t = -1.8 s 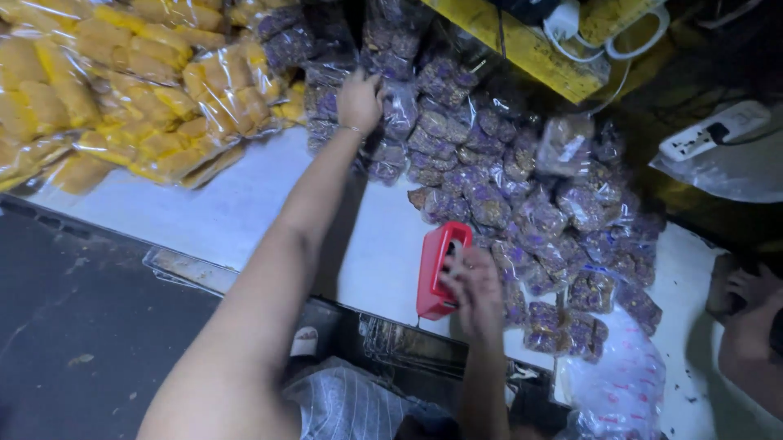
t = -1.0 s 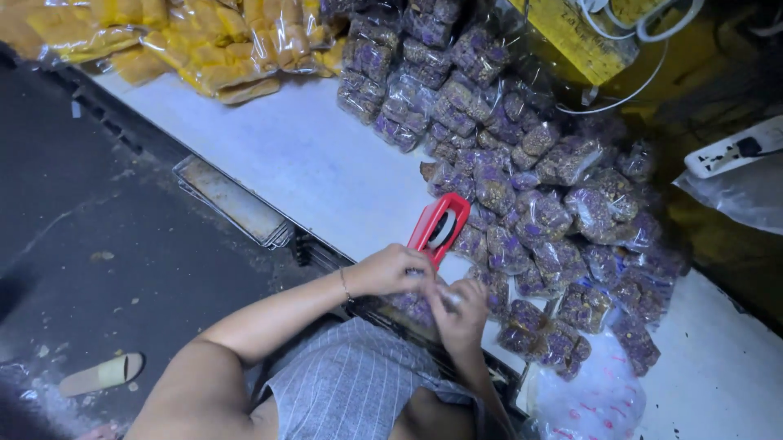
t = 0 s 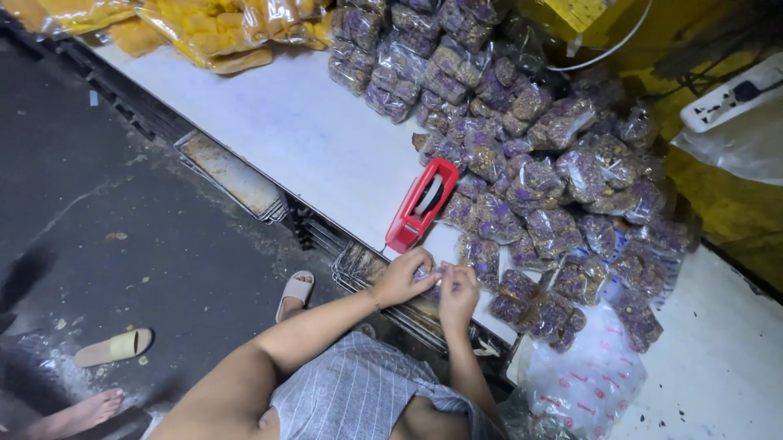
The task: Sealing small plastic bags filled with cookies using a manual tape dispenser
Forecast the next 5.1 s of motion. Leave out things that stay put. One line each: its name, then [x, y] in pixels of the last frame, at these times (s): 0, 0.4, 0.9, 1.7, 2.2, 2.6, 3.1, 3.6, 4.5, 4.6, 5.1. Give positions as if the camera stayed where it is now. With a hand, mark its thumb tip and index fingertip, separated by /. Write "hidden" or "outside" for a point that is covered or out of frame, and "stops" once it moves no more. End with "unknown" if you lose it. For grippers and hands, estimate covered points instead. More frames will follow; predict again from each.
clear bag of purple cookies: [428, 281] [386, 280] [387, 243] [621, 112] [610, 113] [610, 113] [610, 113] [610, 113] [610, 113] [610, 113] hidden
clear bag of purple cookies: [393, 90] [393, 90] [393, 90] [398, 104] [375, 255] [408, 300] [430, 288] [407, 295] [406, 230] [413, 198] hidden
clear bag of purple cookies: [469, 18] [469, 18] [469, 18] [469, 18] [469, 18] [469, 18] [469, 18] [469, 18] [469, 18] [469, 18] [492, 12]
left hand: [437, 275]/[426, 271] [389, 259]/[377, 255] [378, 211]/[372, 214] [394, 96]/[394, 98] [406, 223]/[403, 224] [424, 281]/[430, 278] [433, 278]/[429, 273] [407, 270]/[393, 268] [416, 203]/[413, 197] [427, 163]/[428, 162] outside
right hand: [445, 269]/[443, 280] [410, 215]/[414, 219] [389, 223]/[398, 215] [413, 193]/[430, 178] [390, 240]/[395, 236] [441, 268]/[451, 261] [441, 279]/[440, 277] [419, 233]/[427, 228] [401, 230]/[429, 216] [406, 207]/[438, 191] [376, 223]/[371, 220]

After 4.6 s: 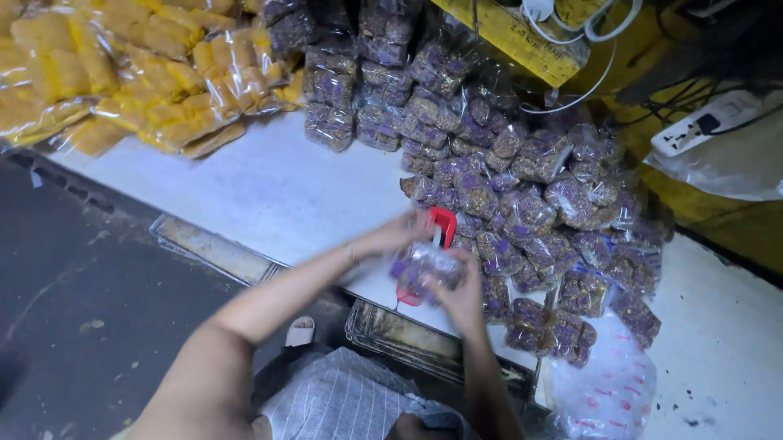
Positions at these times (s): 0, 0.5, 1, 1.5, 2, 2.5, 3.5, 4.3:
clear bag of purple cookies: [440, 67] [462, 68] [398, 319] [441, 356] [455, 328] [435, 337] [387, 264] [392, 197]
left hand: [430, 226]/[428, 221] [452, 58]/[451, 57] [423, 283]/[418, 287] [449, 346]/[457, 344] [458, 337]/[453, 334] [440, 323]/[429, 312] [400, 218]/[409, 218] [424, 261]/[425, 265]
right hand: [423, 280]/[448, 256] [399, 305]/[393, 302] [412, 309]/[408, 305] [454, 324]/[458, 317] [467, 334]/[462, 331] [435, 292]/[439, 281] [379, 285]/[399, 252] [420, 296]/[423, 281]

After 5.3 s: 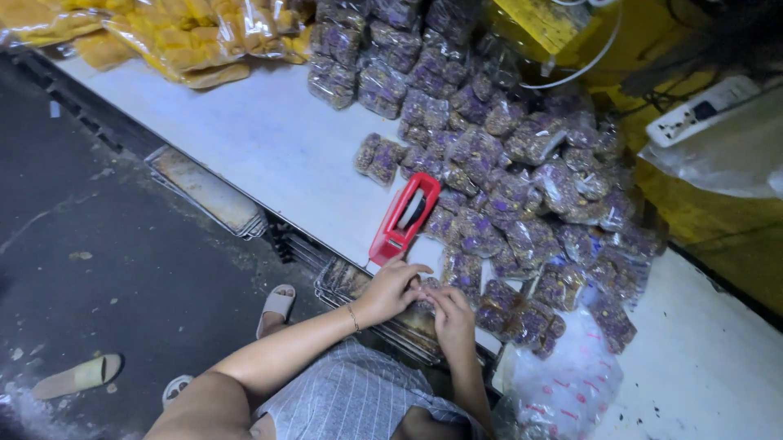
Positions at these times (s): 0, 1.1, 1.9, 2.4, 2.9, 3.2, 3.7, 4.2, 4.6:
clear bag of purple cookies: [426, 293] [367, 269] [340, 195] [332, 176] stops
clear bag of purple cookies: [425, 112] [425, 112] [431, 115] [397, 193] [402, 290] [409, 323] [417, 340] [424, 299] [403, 291]
left hand: [425, 300]/[429, 276] [366, 245]/[359, 238] [422, 112]/[418, 104] [390, 163]/[406, 162] [409, 241]/[413, 247] [433, 301]/[422, 305] [439, 329]/[441, 329] [431, 298]/[421, 292] [408, 276]/[404, 267]
right hand: [432, 298]/[426, 291] [388, 262]/[388, 256] [314, 228]/[326, 208] [395, 224]/[426, 208] [423, 274]/[420, 266] [427, 312]/[422, 309] [438, 311]/[443, 302] [439, 297]/[434, 298] [415, 268]/[426, 266]

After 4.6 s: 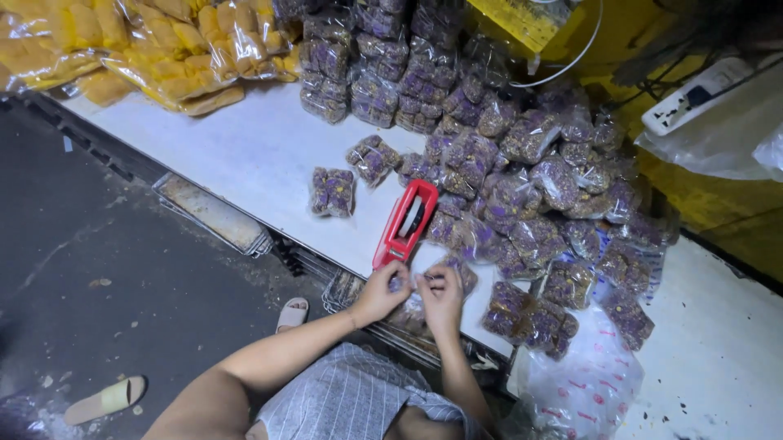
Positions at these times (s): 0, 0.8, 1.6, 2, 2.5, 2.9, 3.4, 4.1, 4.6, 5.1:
clear bag of purple cookies: [410, 301] [362, 253] [394, 194] [366, 207] stops
clear bag of purple cookies: [295, 2] [295, 2] [301, 9] [330, 155] [361, 290] [408, 339] [456, 325] [387, 318] [361, 262] [369, 172]
clear bag of purple cookies: [456, 275] [437, 272] stops
left hand: [413, 286]/[408, 276] [343, 224]/[355, 218] outside [307, 121]/[317, 114] [386, 256]/[380, 264] [426, 325]/[428, 322] [469, 329]/[471, 316] [387, 302]/[369, 307] [347, 233]/[333, 239] [365, 81]/[353, 69]
right hand: [419, 277]/[430, 274] [364, 234]/[376, 226] [359, 295]/[361, 292] [330, 213]/[351, 193] [377, 278]/[375, 272] [437, 317]/[432, 312] [469, 330]/[469, 321] [406, 256]/[414, 251] [374, 255]/[378, 252] [339, 170]/[357, 154]

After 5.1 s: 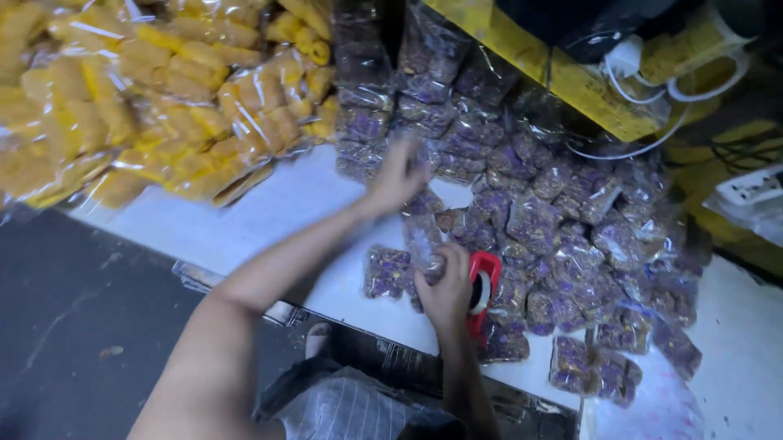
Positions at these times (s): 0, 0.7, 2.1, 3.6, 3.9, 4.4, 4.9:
clear bag of purple cookies: [426, 248] [438, 228] stops
clear bag of purple cookies: [410, 159] [436, 337] [515, 382] [380, 224] [356, 209] stops
clear bag of purple cookies: hidden [415, 160] [415, 160] [419, 151] [441, 286] [474, 380] [501, 426]
left hand: [426, 166]/[411, 152] [472, 309]/[465, 320] [537, 397]/[535, 382] [424, 145]/[424, 146] [455, 243]/[463, 254] [504, 337]/[506, 349] [539, 430]/[537, 424]
right hand: [414, 272]/[433, 253] [462, 339]/[463, 331] [542, 382]/[551, 383] [394, 309]/[391, 295] [442, 292]/[471, 266] [490, 382]/[493, 359] [530, 398]/[528, 393]

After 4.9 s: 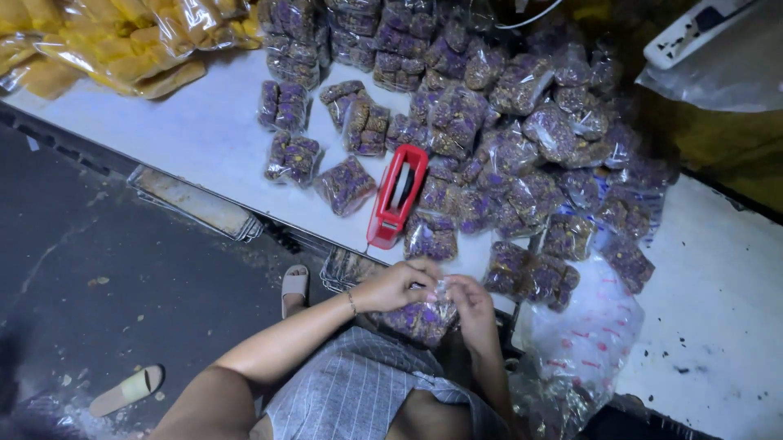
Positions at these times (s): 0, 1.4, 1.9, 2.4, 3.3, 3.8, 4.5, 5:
clear bag of purple cookies: [420, 315] [356, 269] [347, 203] [327, 120] [318, 125] stops
clear bag of purple cookies: outside outside outside outside [364, 275] [436, 314] [431, 287] [349, 261]
left hand: [438, 300]/[439, 298] [349, 246]/[341, 246] [316, 181]/[315, 185] outside [379, 237]/[376, 239] [462, 301]/[465, 294] [435, 278]/[432, 266] [348, 237]/[343, 229]
right hand: [446, 285]/[446, 282] [396, 242]/[401, 241] [338, 175]/[353, 162] [283, 176]/[291, 164] [374, 245]/[371, 240] [464, 299]/[476, 288] [445, 261]/[456, 254] [395, 235]/[403, 238]

